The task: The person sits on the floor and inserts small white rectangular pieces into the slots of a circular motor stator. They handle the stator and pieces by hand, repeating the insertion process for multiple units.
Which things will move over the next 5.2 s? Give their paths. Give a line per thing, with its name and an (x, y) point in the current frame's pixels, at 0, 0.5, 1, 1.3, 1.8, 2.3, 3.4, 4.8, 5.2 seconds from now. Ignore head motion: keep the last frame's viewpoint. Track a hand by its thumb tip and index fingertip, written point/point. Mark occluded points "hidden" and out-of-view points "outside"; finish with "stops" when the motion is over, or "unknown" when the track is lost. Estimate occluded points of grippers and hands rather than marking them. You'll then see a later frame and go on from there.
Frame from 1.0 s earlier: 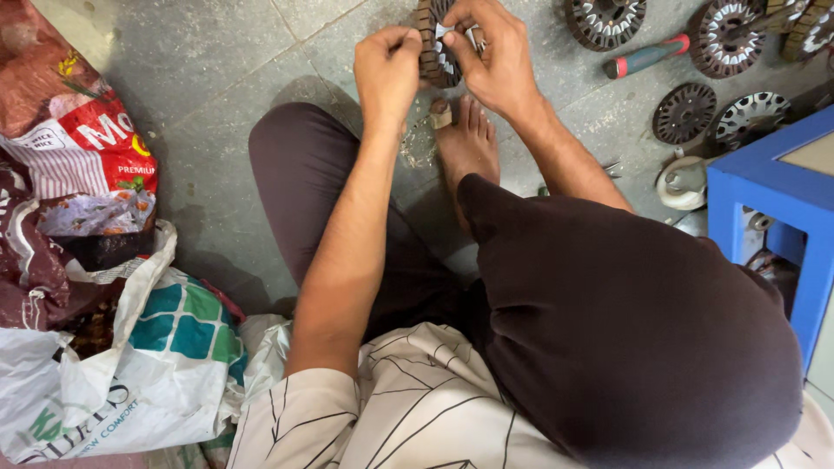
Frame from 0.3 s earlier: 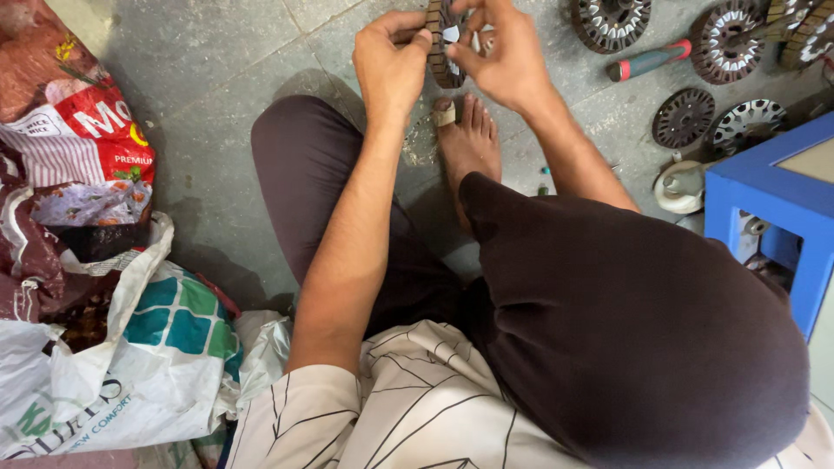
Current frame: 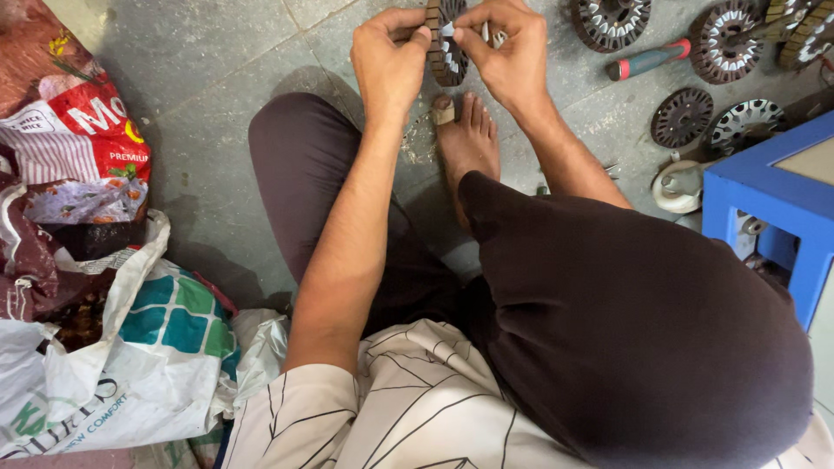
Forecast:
small white rectangular piece: hidden hidden hidden (488, 42) (473, 14) (461, 36) (444, 38) hidden hidden
small white rectangular piece: hidden hidden hidden hidden hidden hidden hidden (492, 58) (463, 16)
bunch of white rectangular pieces: (493, 35) (485, 32) (491, 46) (511, 50) (522, 35) (516, 37) hidden (496, 73) (512, 44)
left hand: (424, 29)/(421, 11) (414, 31)/(416, 7) (433, 29)/(439, 1) (476, 35)/(477, 24) (464, 19)/(461, 10) (453, 31)/(452, 29) (433, 31)/(422, 18) (485, 58)/(478, 49) (459, 18)/outside
right hand: (459, 33)/(463, 24) (450, 36)/(453, 28) outside outside (479, 17)/(485, 8) (466, 38)/(472, 29) (455, 38)/(456, 21) outside/(454, 0) (460, 40)/(474, 20)

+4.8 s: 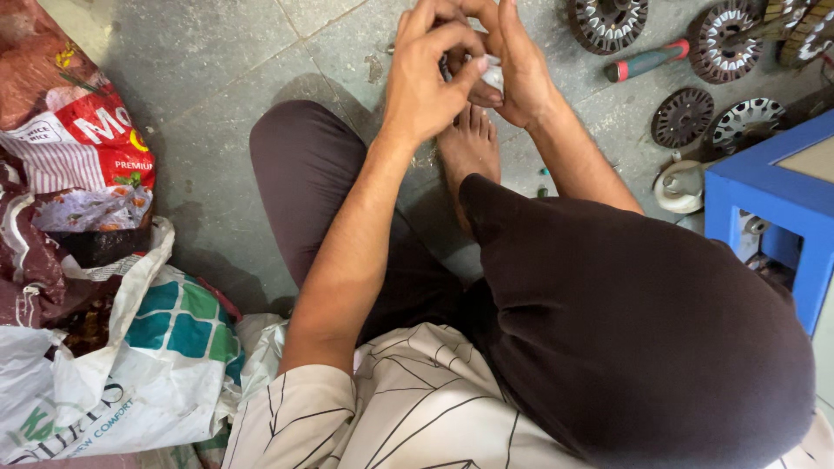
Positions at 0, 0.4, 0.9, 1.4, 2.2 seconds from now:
round slotted motor stator: (447, 50) (447, 50) (447, 50) (447, 50) (443, 27)
small white rectangular piece: (489, 63) (460, 22) (472, 23) (466, 40) (447, 30)
bunch of white rectangular pieces: (494, 77) (509, 48) hidden hidden hidden
left hand: (482, 62)/(475, 54) (456, 24)/(454, 1) (464, 29)/(461, 19) (459, 38)/(455, 37) (434, 28)/(427, 21)
right hand: outside/(450, 7) (457, 45)/(470, 25) (482, 18)/(483, 16) (471, 36)/(480, 35) (454, 34)/(457, 22)

